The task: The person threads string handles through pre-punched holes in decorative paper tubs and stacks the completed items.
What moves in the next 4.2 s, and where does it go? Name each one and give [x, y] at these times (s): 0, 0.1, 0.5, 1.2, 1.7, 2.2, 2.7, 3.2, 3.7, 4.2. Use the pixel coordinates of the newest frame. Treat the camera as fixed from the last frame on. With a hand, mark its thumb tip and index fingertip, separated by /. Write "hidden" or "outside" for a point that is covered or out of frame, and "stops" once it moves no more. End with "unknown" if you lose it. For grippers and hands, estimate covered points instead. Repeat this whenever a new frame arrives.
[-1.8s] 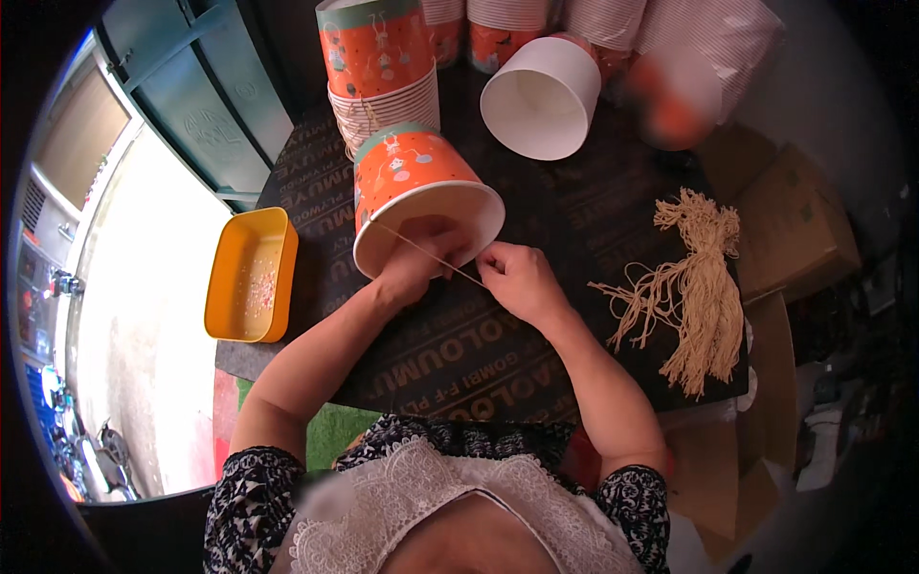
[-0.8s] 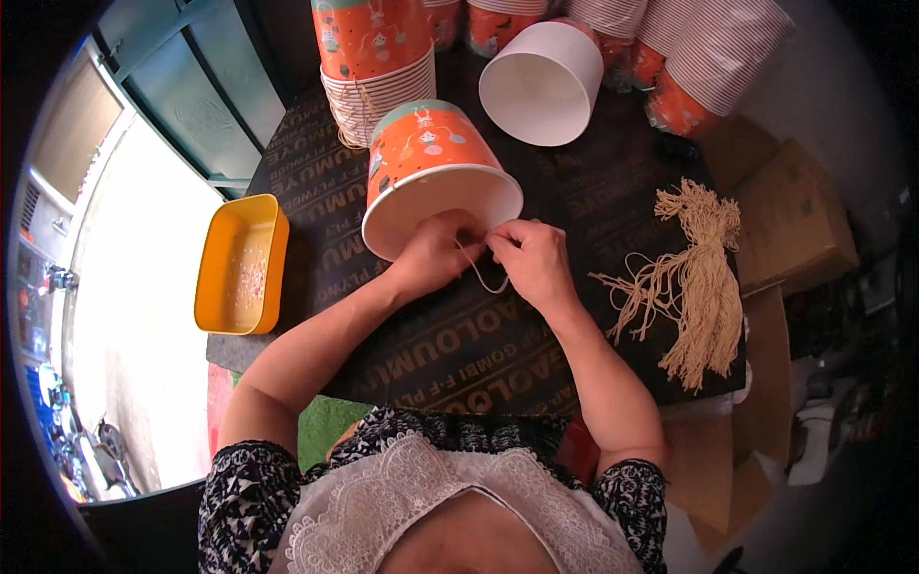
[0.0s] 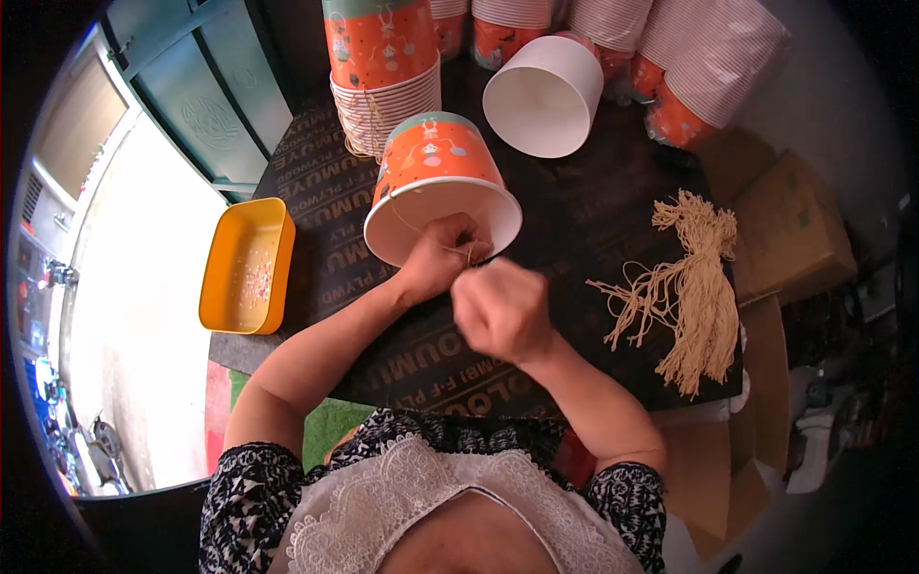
beige string handle: [457, 250] [463, 248] [450, 246] [446, 234] [450, 241] [451, 227] [442, 235] [441, 237] [435, 225] [433, 208]
left hand: [488, 245]/[481, 244] [488, 243]/[481, 244] [482, 246]/[477, 244] [475, 235]/[469, 236] [477, 247]/[471, 244] [470, 246]/[480, 229] [462, 243]/[459, 233] [470, 247]/[474, 232] [461, 238]/[460, 233] [454, 226]/[450, 225]
right hand: [469, 287]/[470, 288] [498, 247]/[496, 246] [510, 234]/[504, 222] [489, 244]/[490, 238] [488, 233]/[487, 225] [491, 234]/[487, 219] [496, 234]/[486, 212] [489, 238]/[479, 224] [486, 242]/[489, 236] [492, 254]/[488, 239]

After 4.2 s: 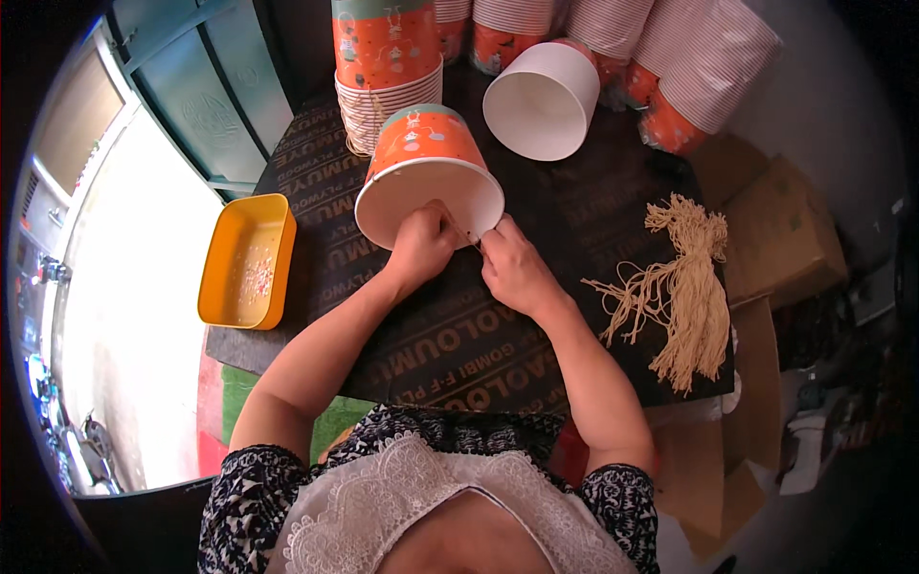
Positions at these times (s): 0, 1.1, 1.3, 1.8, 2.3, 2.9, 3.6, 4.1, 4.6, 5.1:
orange patterned paper tub: [428, 177] [433, 177] [437, 177] [453, 171] [451, 171] [436, 173] [429, 177] [434, 181] stops
beige string handle: [431, 208] [414, 211] [419, 209] [463, 202] [475, 189] [448, 211] [449, 229] [450, 234] [447, 233] [443, 233]
left hand: [451, 226]/[447, 225] [466, 235]/[461, 239] [463, 245]/[464, 239] [465, 250]/[467, 243] [466, 248]/[467, 241] [460, 233]/[462, 241] stops
right hand: [488, 254]/[485, 239] [488, 257]/[483, 245] [484, 252]/[487, 246] [485, 237]/[489, 231] [505, 213]/[499, 219] [511, 230]/[507, 213] [469, 269]/[479, 236] [478, 249]/[484, 243] [471, 248]/[476, 237] [472, 246]/[476, 241]

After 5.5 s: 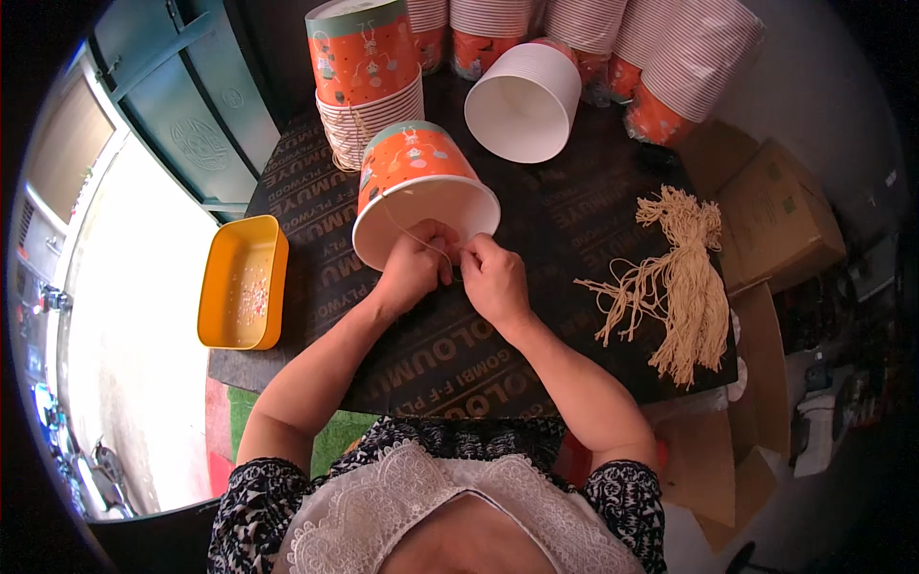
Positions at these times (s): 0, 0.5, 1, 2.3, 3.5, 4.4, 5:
orange patterned paper tub: [422, 192] [422, 189] [428, 186] [430, 185] [438, 182] [419, 184] [420, 184]
beige string handle: [429, 245] [426, 244] [425, 240] [427, 240] [438, 240] [421, 239] [411, 226]
left hand: [448, 241]/[456, 245] [451, 252]/[452, 249] [450, 258]/[446, 255] [448, 257]/[447, 253] [454, 262]/[451, 255] [442, 258]/[439, 255] [434, 260]/[430, 261]

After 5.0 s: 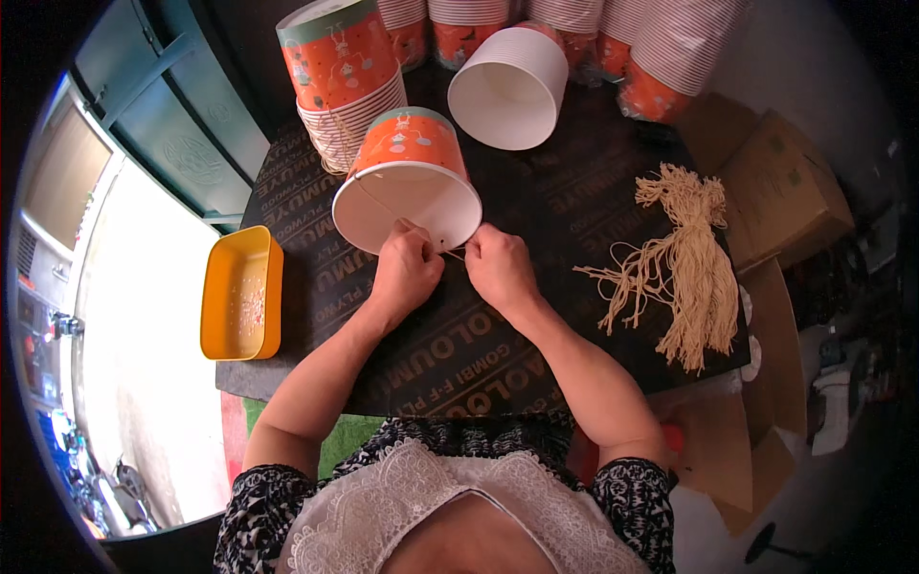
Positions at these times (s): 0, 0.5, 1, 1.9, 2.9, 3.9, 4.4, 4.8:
orange patterned paper tub: [408, 181] [412, 182] [410, 180] [430, 160] [418, 134] [344, 72] [385, 76] [384, 76]
beige string handle: [402, 224] [406, 224] [419, 228] [464, 237] [462, 242] [384, 212] [419, 236] [408, 211]
left hand: [429, 256]/[424, 258] [430, 259]/[426, 259] [435, 262]/[432, 258] [384, 270]/[374, 278] [296, 140]/[359, 127] [273, 67]/[312, 58] [335, 58]/[350, 46] [349, 64]/[306, 43]
right hand: [469, 239]/[477, 246] [475, 240]/[479, 243] [471, 239]/[477, 242] [499, 201]/[508, 215] [500, 178]/[490, 187] [456, 212]/[446, 177] [440, 176]/[444, 189] [435, 190]/[458, 211]

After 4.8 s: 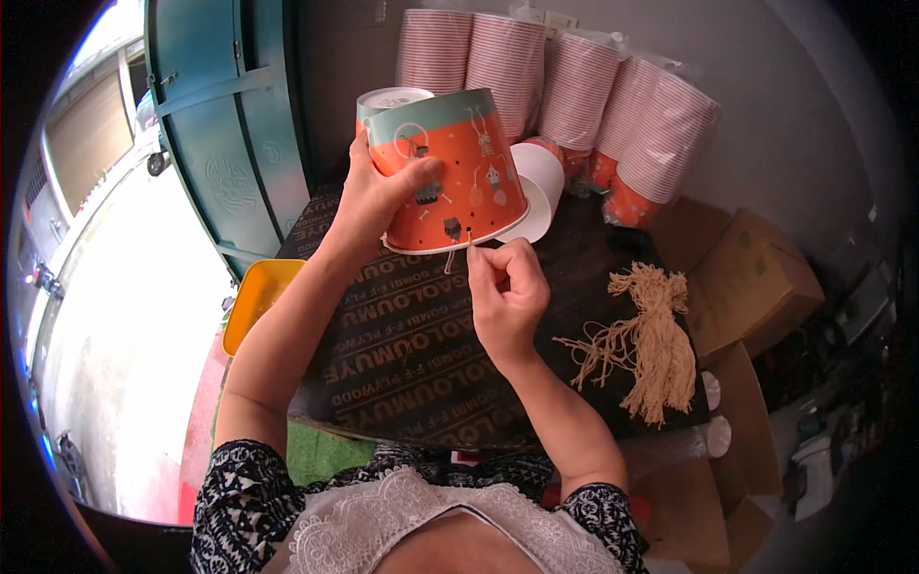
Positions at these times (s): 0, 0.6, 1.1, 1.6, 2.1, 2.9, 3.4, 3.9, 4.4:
orange patterned paper tub: [449, 171] [462, 162] [439, 174] [275, 130] [302, 95] [393, 85] [394, 100] [397, 118] [395, 128]
beige string handle: [451, 263] [457, 306] [448, 303] [310, 214] [330, 155] [404, 138] [389, 156] [386, 183] [382, 187]
left hand: [437, 159]/[396, 129] [403, 137]/[425, 145] [395, 154]/[409, 146] [247, 129]/[240, 125] [279, 94]/[283, 92] [380, 74]/[371, 61] [382, 93]/[375, 73] [376, 91]/[367, 66] [402, 98]/[370, 72]
right hand: [472, 252]/[484, 268] [495, 260]/[497, 246] [493, 267]/[489, 262] [497, 290]/[495, 284] [499, 310]/[494, 309] [494, 318]/[490, 317] stops

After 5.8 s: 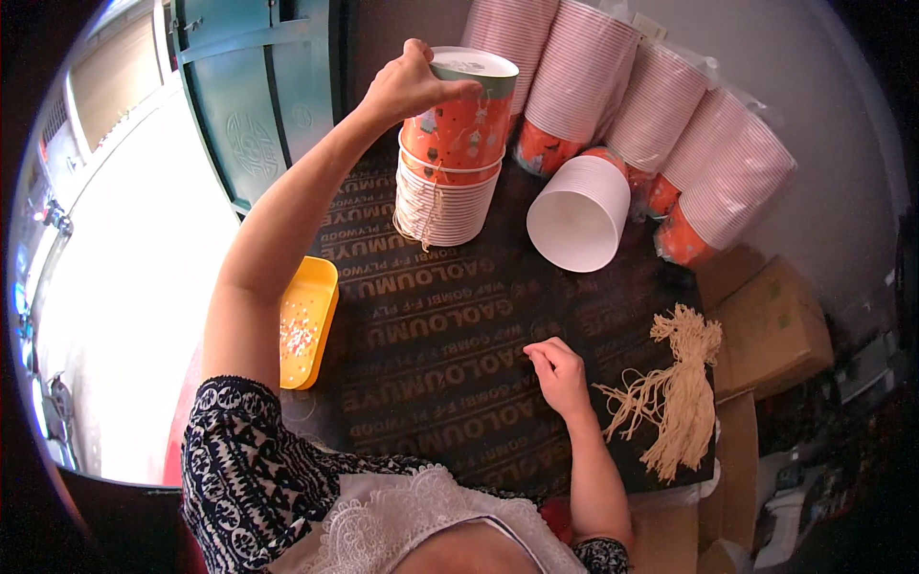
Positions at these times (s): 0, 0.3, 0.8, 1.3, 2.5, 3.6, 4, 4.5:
orange patterned paper tub: [459, 115] [459, 116] [459, 121] [459, 124] [452, 132] [444, 119] stops
left hand: [478, 92]/[422, 55] [474, 92]/[419, 60] [473, 96]/[421, 63] [473, 104]/[422, 69] [533, 92]/[518, 75] [534, 204]/[519, 196] [532, 204]/[522, 203] [521, 210]/[520, 201]
right hand: [536, 351]/[530, 349] [536, 350]/[531, 348] [536, 352]/[530, 349] [537, 351]/[532, 348] [533, 352]/[528, 350] [590, 283]/[604, 278] [604, 256]/[614, 260] [599, 263]/[604, 257]

